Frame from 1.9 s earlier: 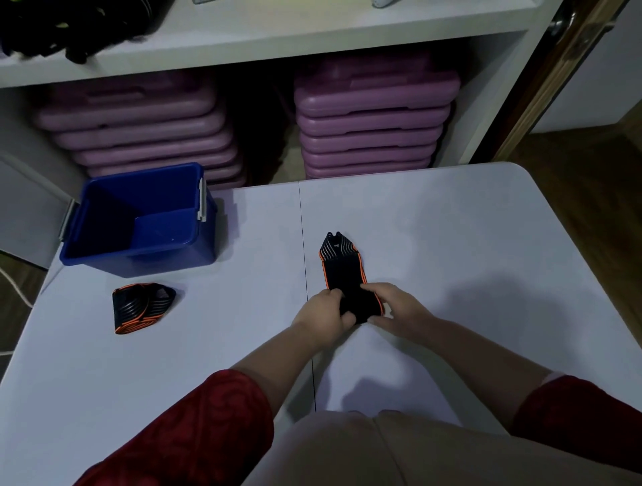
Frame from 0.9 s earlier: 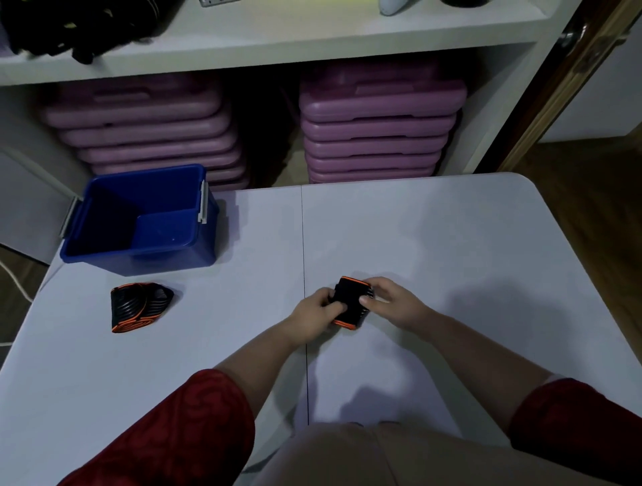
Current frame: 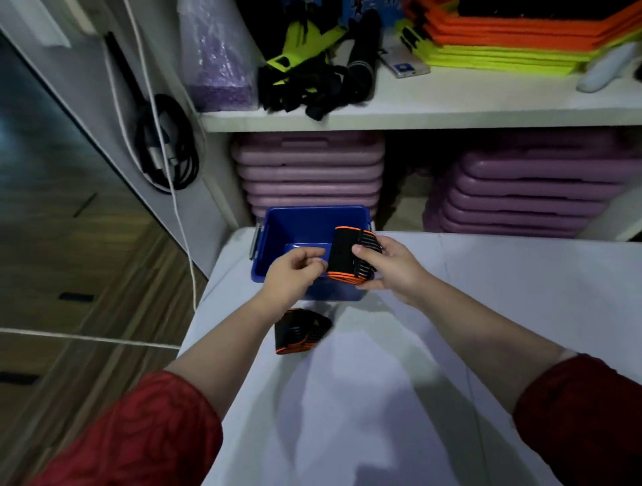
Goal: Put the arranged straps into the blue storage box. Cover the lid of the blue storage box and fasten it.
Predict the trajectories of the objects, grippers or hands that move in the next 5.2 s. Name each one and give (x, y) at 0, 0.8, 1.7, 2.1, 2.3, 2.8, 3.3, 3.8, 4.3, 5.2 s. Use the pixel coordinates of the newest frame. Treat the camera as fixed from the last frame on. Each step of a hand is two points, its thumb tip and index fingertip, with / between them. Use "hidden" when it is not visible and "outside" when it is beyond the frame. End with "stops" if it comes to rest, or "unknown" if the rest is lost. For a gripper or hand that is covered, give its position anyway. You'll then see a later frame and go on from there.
black strap with orange edges: (352, 255) (290, 250) stops
black strap with orange edges: (301, 331) (301, 331) (293, 329) (286, 341) (272, 294) (297, 271) (292, 273) stops
left hand: (321, 264)/(323, 255) (254, 263)/(253, 251) (254, 262)/(250, 253) (255, 263)/(251, 253) (256, 263)/(251, 253) (256, 263)/(252, 251) (257, 262)/(253, 251) (256, 257)/(247, 247) (295, 178)/(289, 169) unknown
right hand: (354, 248)/(354, 243) (287, 243)/(300, 248) (280, 315)/(308, 305) (266, 334)/(287, 333) (262, 286)/(268, 284) (287, 265)/(302, 264) (275, 274)/(298, 264) (296, 253)/(312, 256) (338, 172)/(349, 173) unknown

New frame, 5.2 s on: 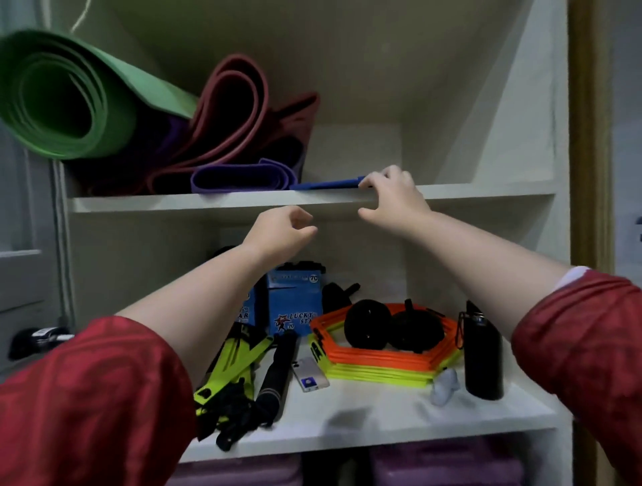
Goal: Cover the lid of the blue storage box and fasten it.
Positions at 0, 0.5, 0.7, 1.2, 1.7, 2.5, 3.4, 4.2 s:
blue box lid with handle: (331, 184) (346, 180) (370, 166) (324, 208) outside outside outside outside
left hand: (314, 226)/(311, 217) (312, 225)/(308, 217) (306, 223)/(303, 214) (247, 237)/(220, 204) outside outside outside outside
right hand: (363, 208)/(362, 186) (389, 172)/(388, 169) (428, 170)/(427, 161) (421, 239)/(422, 240) outside outside outside outside

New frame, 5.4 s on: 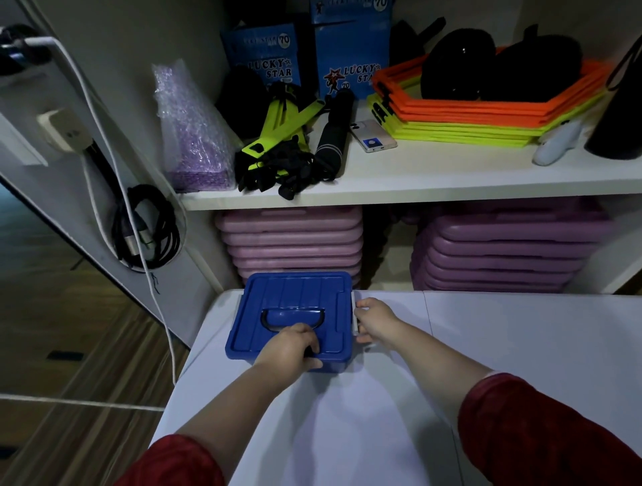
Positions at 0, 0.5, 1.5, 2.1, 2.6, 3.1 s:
left hand: (319, 359)/(317, 345) (243, 307)/(226, 307) (244, 315)/(236, 324) (237, 315)/(244, 321) (247, 315)/(238, 332) (252, 304)/(242, 323)
right hand: (358, 310)/(353, 309) (349, 313)/(346, 315) (343, 310)/(338, 312) (346, 310)/(339, 313) (337, 315)/(340, 316) (343, 306)/(350, 311)

